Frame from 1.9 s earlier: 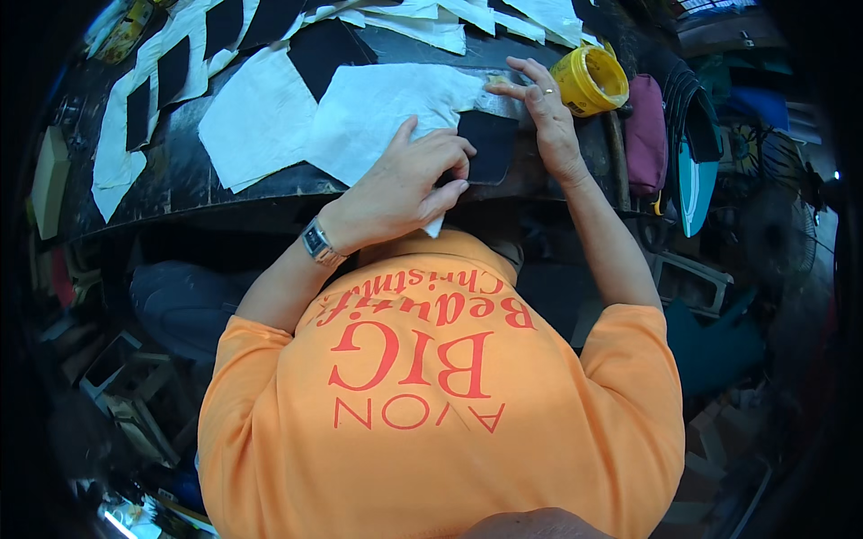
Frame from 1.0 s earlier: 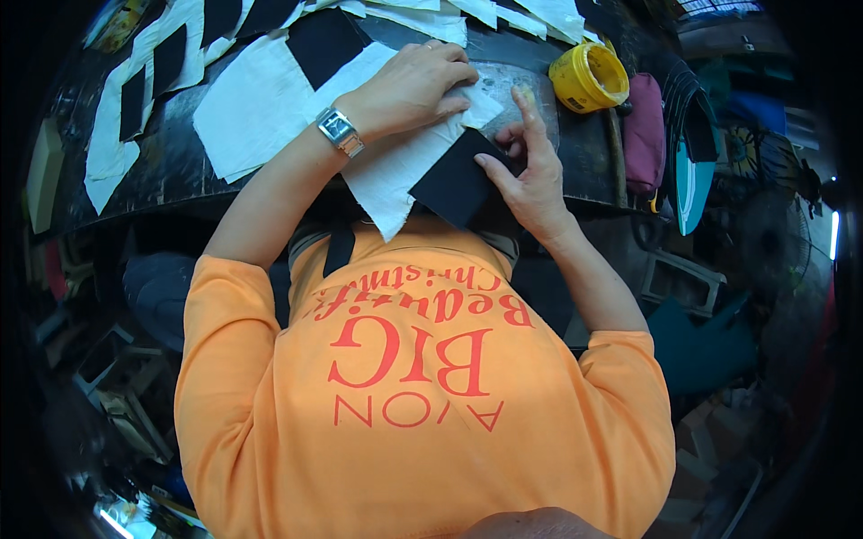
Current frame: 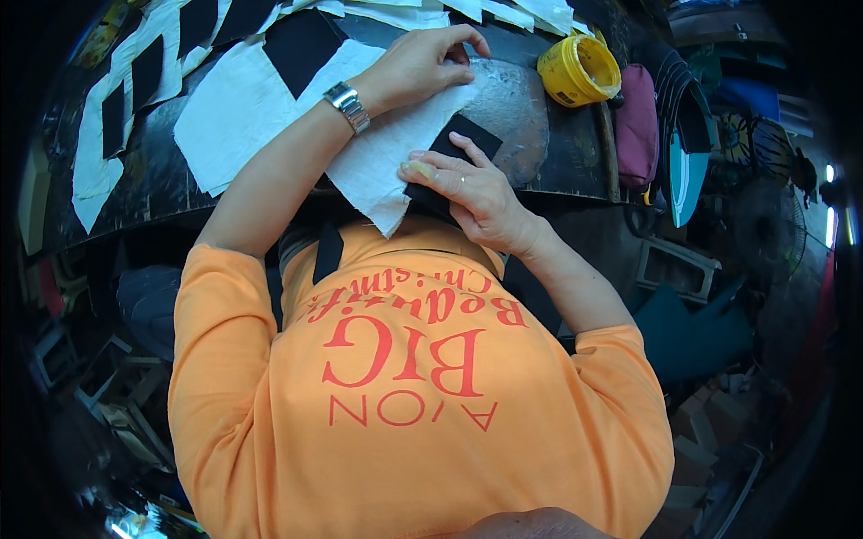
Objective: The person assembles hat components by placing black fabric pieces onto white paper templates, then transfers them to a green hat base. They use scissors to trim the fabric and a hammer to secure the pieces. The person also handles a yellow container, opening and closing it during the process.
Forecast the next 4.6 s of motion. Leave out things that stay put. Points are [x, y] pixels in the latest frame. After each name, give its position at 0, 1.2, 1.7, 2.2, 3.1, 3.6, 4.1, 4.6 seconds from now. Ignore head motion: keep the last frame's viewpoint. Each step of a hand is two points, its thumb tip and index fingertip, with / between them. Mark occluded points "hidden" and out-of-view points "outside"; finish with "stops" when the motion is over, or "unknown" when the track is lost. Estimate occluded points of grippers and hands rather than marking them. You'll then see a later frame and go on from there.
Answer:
white fabric panel with black patch: [402, 146] [407, 143] [405, 140] [404, 139] [405, 141] [403, 142] [402, 94] [398, 98]
left hand: [469, 76]/[482, 52] [437, 67]/[453, 42] [438, 67]/[451, 40] [437, 64]/[447, 42] [434, 61]/[445, 39] [440, 69]/[423, 59] [423, 7]/[416, 1] [419, 11]/[418, 3]
right hand: [444, 198]/[403, 170] [473, 129]/[461, 109] [468, 74]/[462, 75] [510, 76]/[514, 53] [474, 108]/[463, 83] [513, 108]/[502, 85] [544, 84]/[589, 79] [575, 112]/[607, 143]

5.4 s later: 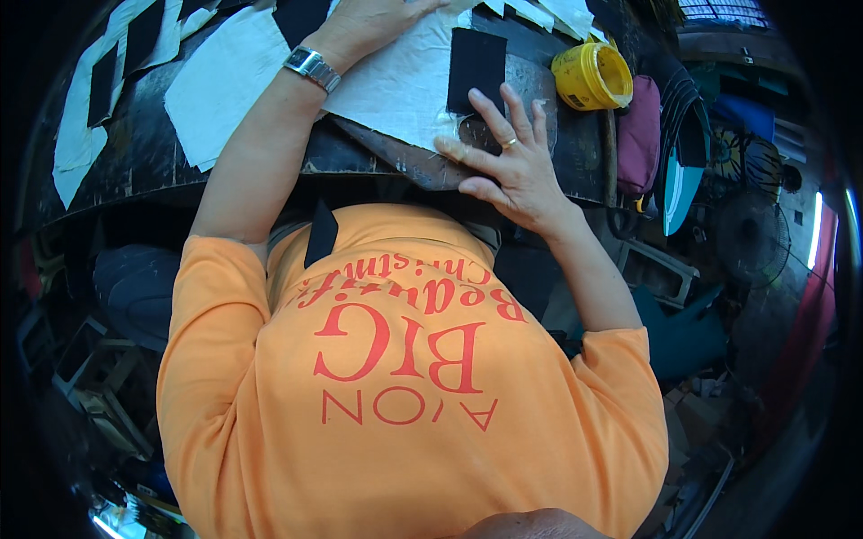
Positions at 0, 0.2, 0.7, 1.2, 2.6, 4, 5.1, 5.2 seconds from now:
white fabric panel with black patch: [409, 78] [409, 79] [410, 80] [411, 82] outside outside stops
white fabric panel with black patch: [232, 75] [232, 75] [232, 75] [232, 75] [232, 75] [247, 60] [238, 69] [236, 68]
left hand: outside outside outside outside outside [305, 96]/[299, 69] [319, 67]/[286, 42] [302, 64]/[280, 54]
right hand: [455, 186]/[439, 145] [481, 213]/[473, 177] [461, 162]/[463, 128] [448, 166]/[437, 125] outside [580, 107]/[629, 140] [295, 31]/outside [309, 19]/outside

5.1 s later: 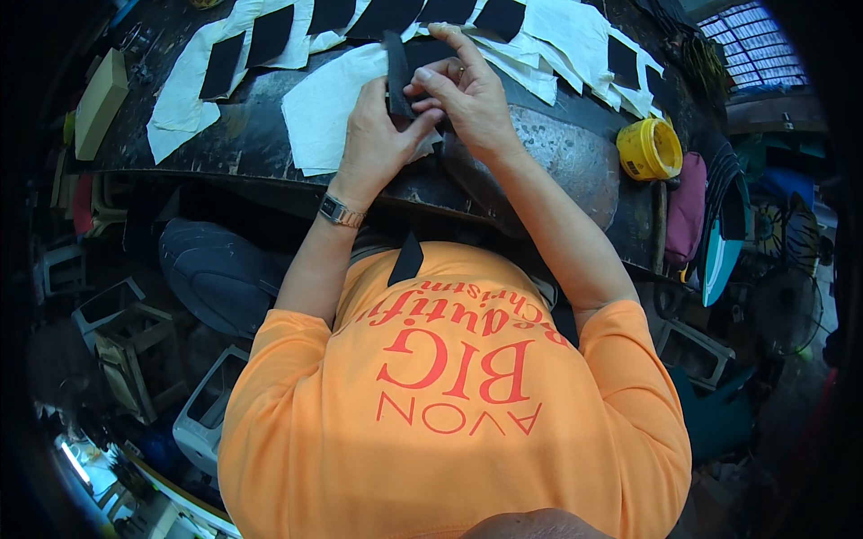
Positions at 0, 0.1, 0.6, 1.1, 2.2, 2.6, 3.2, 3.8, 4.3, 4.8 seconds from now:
white fabric panel with black patch: [351, 97] [347, 95] [253, 111] [479, 132] [504, 182] [504, 184] [505, 185] [522, 162] [512, 157] [509, 158]
left hand: [431, 114]/[404, 85] [415, 108]/[396, 94] [198, 128]/[216, 104] [530, 194]/[527, 162] [549, 137]/[554, 119] [546, 132]/[551, 120] [549, 126]/[546, 111] [553, 93]/[553, 81] [537, 99]/[539, 76] [533, 99]/[539, 85]
right hand: [419, 79]/[427, 34] [429, 71]/[441, 29] [417, 84]/[449, 29] [618, 73]/[642, 54] [561, 161]/[583, 130] [564, 182]/[562, 154] [648, 129]/[657, 123] [618, 148]/[649, 157] [649, 171]/[677, 203] [537, 233]/[542, 199]

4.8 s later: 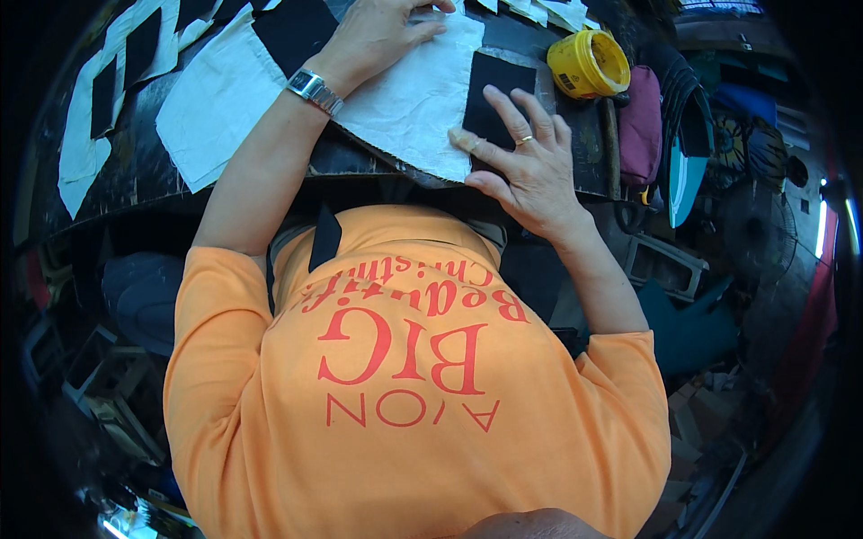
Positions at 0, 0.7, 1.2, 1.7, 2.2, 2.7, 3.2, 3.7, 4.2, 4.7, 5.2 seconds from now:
white fabric panel with black patch: [425, 97] [424, 100] [424, 87] [451, 83] outside outside stops
white fabric panel with black patch: [229, 92] [229, 92] [229, 92] [229, 92] [229, 92] [229, 92] [229, 92] [216, 92] [231, 85] [220, 71] [105, 104]
left hand: [436, 27]/[442, 10] [439, 23]/[441, 8] [441, 32]/[416, 12] [490, 19]/[492, 1] outside outside [351, 134]/[353, 112] [309, 73]/[303, 47] [272, 51]/[274, 50] [200, 81]/[206, 71] [77, 156]/[83, 123]
right hand: [464, 176]/[464, 137] [487, 231]/[484, 200] [495, 193]/[445, 160] [553, 103]/[591, 69] [525, 102]/[562, 70] [523, 103]/[547, 71] [555, 78]/[592, 62] [599, 47]/[626, 65] [493, 86]/[487, 31] [309, 83]/[305, 13] [352, 17]/outside

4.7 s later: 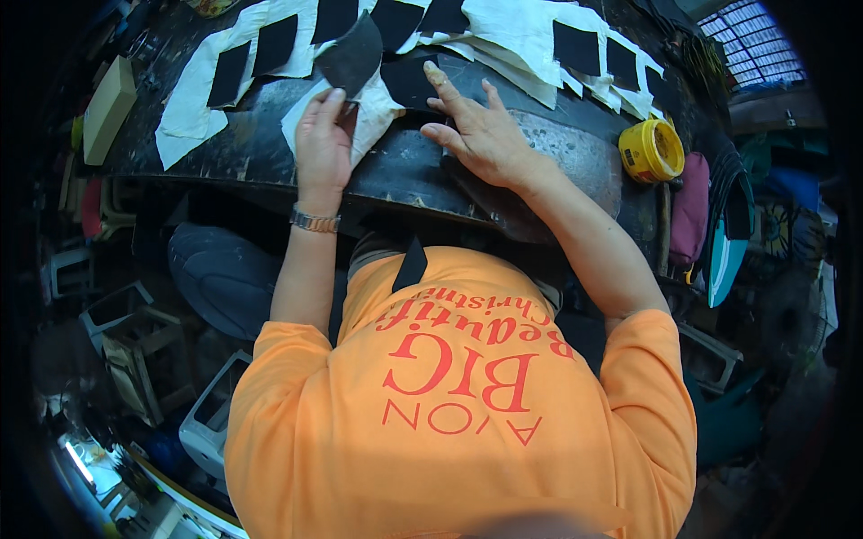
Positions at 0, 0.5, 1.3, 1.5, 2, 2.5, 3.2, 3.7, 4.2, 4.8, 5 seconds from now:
white fabric panel with black patch: [351, 94] [246, 78] [487, 162] [488, 160] [492, 183] [496, 186] [492, 171] [492, 180] [495, 183] stops
left hand: [331, 96]/[337, 89] [213, 109]/[224, 84] [530, 239]/[538, 204] [524, 242]/[537, 213] [513, 137]/[501, 105] [525, 138]/[525, 121] [535, 215]/[553, 171] [527, 147]/[537, 112] [521, 142]/[532, 106] [518, 136]/[527, 112] [523, 128]/[524, 113]
right hand: [427, 129]/[432, 67] [473, 83]/[498, 36] [560, 151]/[586, 108] [548, 132]/[575, 92] [566, 140]/[590, 102] [558, 137]/[568, 97] [553, 131]/[549, 96] [558, 167]/[555, 136] [546, 174]/[546, 141] [652, 140]/[650, 117] [639, 152]/[654, 148]

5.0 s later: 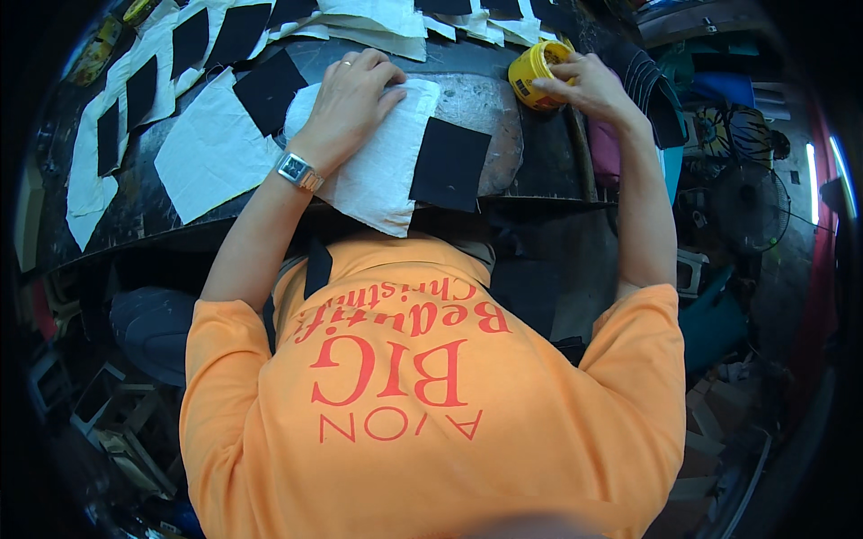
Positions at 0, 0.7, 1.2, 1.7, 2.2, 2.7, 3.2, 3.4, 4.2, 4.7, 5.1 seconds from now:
white fabric panel with black patch: [388, 155] [397, 110] [392, 112] [395, 114] [391, 109] [350, 49] [306, 20] stops
white fabric panel with black patch: [225, 137] [225, 137] [225, 137] [225, 137] [225, 137] [225, 137] [225, 137] [225, 137] [200, 139] [212, 149] [392, 131]
left hand: [397, 89]/[395, 74] [411, 32]/[406, 27] [408, 55]/[415, 31] [418, 40]/[420, 25] [423, 46]/[409, 37] outside outside [323, 41]/[319, 10] [266, 155]/[261, 140] [244, 148]/[237, 147] [434, 204]/[419, 192]
right hand: [536, 80]/[554, 73] [574, 85]/[591, 90] [424, 185]/[420, 143] [428, 232]/[419, 179] [422, 206]/[427, 150] [502, 169]/[493, 106] [457, 138]/[476, 90] [458, 134]/[473, 93] [527, 95]/[560, 75] [568, 113]/[576, 104] [521, 99]/[509, 84]

